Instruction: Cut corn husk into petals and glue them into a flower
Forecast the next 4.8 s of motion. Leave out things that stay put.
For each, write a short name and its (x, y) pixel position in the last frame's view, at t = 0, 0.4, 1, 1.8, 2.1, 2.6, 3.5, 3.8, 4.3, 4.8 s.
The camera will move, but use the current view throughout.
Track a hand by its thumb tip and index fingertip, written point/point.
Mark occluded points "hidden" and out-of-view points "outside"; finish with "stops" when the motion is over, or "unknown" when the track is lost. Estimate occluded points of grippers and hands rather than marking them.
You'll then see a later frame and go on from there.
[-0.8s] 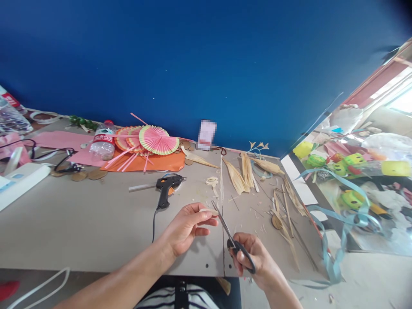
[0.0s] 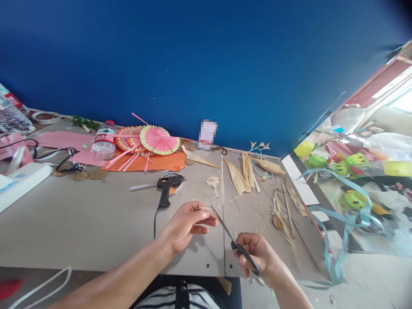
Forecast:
black-handled scissors: (235, 243) (236, 244) (236, 244) (237, 242) (237, 242) (237, 242) (241, 234) (250, 232) (250, 224) (254, 227)
small corn husk petal: (211, 212) (209, 211) (207, 210) (206, 211) (206, 211) (206, 213) (210, 216) (208, 212) (207, 209) (209, 202)
left hand: (212, 212)/(209, 218) (212, 213)/(208, 217) (211, 214)/(205, 215) (209, 215)/(207, 216) (210, 216)/(205, 217) (210, 218)/(207, 220) (209, 212)/(210, 219) (203, 206)/(207, 211) (203, 206)/(202, 208) (205, 200)/(202, 202)
right hand: (239, 260)/(238, 258) (240, 262)/(242, 258) (235, 266)/(245, 258) (241, 256)/(249, 255) (245, 257)/(250, 255) (245, 258)/(250, 255) (245, 242)/(251, 248) (258, 242)/(260, 240) (260, 227)/(258, 228) (242, 218)/(242, 216)

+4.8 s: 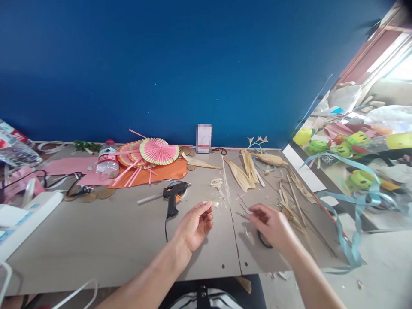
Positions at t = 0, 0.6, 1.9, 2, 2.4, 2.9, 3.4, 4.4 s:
small corn husk petal: (214, 204) (214, 209) (220, 201) (220, 198) hidden hidden hidden hidden
long corn husk strip: (294, 221) (294, 221) (294, 221) (294, 221) (294, 221) (294, 221) (294, 221) (284, 215)
left hand: (210, 203)/(207, 205) (210, 210)/(212, 214) (203, 210)/(205, 211) (203, 212)/(205, 211) (204, 213)/(204, 212) (201, 209)/(200, 209) (199, 210)/(200, 208) (224, 219)/(223, 216)
right hand: (250, 215)/(249, 213) (217, 208)/(219, 212) (221, 198)/(222, 204) (223, 196)/(222, 200) (216, 190)/(216, 175) (224, 196)/(221, 183) (226, 195)/(224, 194) (279, 211)/(280, 220)

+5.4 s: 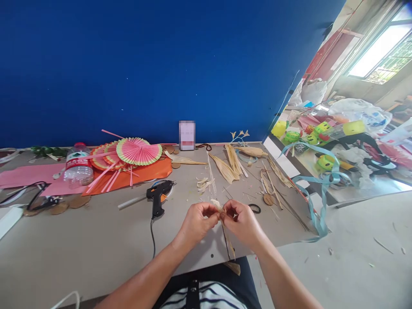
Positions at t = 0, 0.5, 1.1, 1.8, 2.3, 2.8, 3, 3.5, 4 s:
black-handled scissors: (249, 209) (249, 209) (249, 209) (249, 209) (245, 212) (252, 228) (247, 243) (245, 244) (219, 215)
long corn husk strip: (223, 225) (238, 223) (287, 211) stops
narrow corn husk piece: hidden (220, 210) (206, 211) (217, 218) (213, 208) (214, 208) (217, 215) (215, 240) (184, 181)
left hand: (220, 215)/(222, 218) (215, 213)/(215, 217) (217, 212)/(217, 213) (217, 218)/(214, 223) (207, 215)/(208, 217) (207, 216)/(209, 216) (212, 221)/(214, 221) (218, 238)/(219, 241) (188, 184)/(186, 183)
right hand: (223, 215)/(225, 217) (249, 224)/(251, 225) (238, 208)/(232, 214) (226, 215)/(219, 217) (256, 222)/(253, 214) (257, 238)/(259, 239) (256, 257)/(251, 258) (246, 252)/(252, 257) (226, 226)/(218, 227)

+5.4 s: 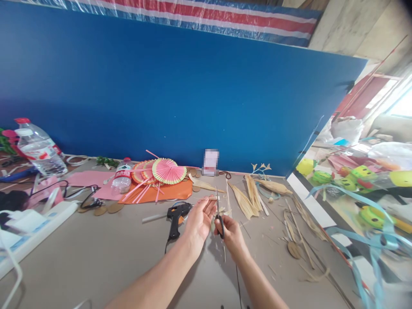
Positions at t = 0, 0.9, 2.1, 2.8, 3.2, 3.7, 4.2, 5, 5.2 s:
black-handled scissors: (219, 215) (222, 219) (226, 223) (226, 224) (226, 224) (227, 226) (291, 253) (281, 253) (281, 253)
narrow corn husk piece: (212, 198) (216, 201) (219, 204) (218, 205) (218, 205) (218, 205) (215, 210) (223, 228) (222, 228)
left hand: (208, 199)/(207, 199) (210, 202)/(209, 202) (212, 205)/(212, 204) (213, 206)/(212, 206) (213, 206)/(213, 207) (213, 207)/(212, 206) (217, 209)/(216, 208) (228, 221)/(226, 224) (225, 222)/(225, 223)
right hand: (215, 218)/(217, 227) (219, 221)/(219, 230) (221, 225)/(222, 232) (220, 228)/(223, 233) (221, 227)/(223, 236) (223, 229)/(226, 238) (290, 260)/(301, 268) (225, 228)/(224, 228) (223, 224)/(224, 230)

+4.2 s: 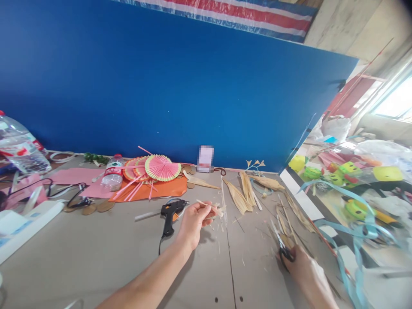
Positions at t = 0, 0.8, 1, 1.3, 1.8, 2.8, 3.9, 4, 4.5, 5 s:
narrow corn husk piece: (210, 207) (218, 224) (217, 223) (217, 222) (216, 218) (206, 213) (212, 213) (213, 215) (214, 223) (218, 227)
left hand: (211, 205)/(211, 205) (222, 217)/(221, 220) (219, 218)/(219, 219) (219, 223)/(219, 220) (215, 222)/(216, 225) (208, 216)/(206, 219) (216, 219)/(219, 223) (217, 220)/(217, 225) (213, 218)/(213, 225) (219, 230)/(218, 236)
right hand: (281, 251)/(291, 259) (219, 224)/(219, 224) (217, 220)/(219, 225) (217, 219)/(219, 225) (216, 220)/(218, 225) (248, 225)/(252, 230) (213, 222)/(214, 233) (213, 223)/(213, 234) (217, 227)/(217, 233) (218, 216)/(221, 223)

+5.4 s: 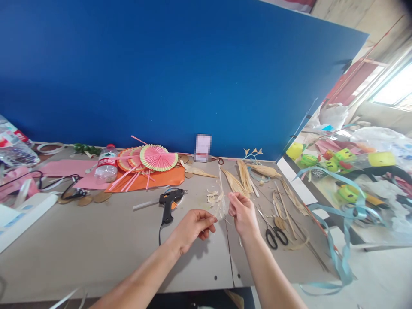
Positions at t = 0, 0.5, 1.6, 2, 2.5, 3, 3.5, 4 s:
long corn husk strip: (301, 246) (301, 246) (301, 246) (301, 245) (301, 245) (252, 229) (212, 218) (211, 217)
left hand: (218, 219)/(216, 224) (218, 223)/(213, 230) (207, 213)/(206, 220) (200, 214)/(205, 211) (206, 221)/(209, 219) (221, 223)/(221, 219) (207, 199)/(206, 213) (210, 207)/(206, 214)
right hand: (230, 192)/(233, 200) (216, 207)/(215, 213) (224, 215)/(223, 221) (281, 215)/(282, 210) (298, 240)/(302, 251) (252, 224)/(256, 231) (212, 212)/(215, 218) (210, 209)/(212, 215)

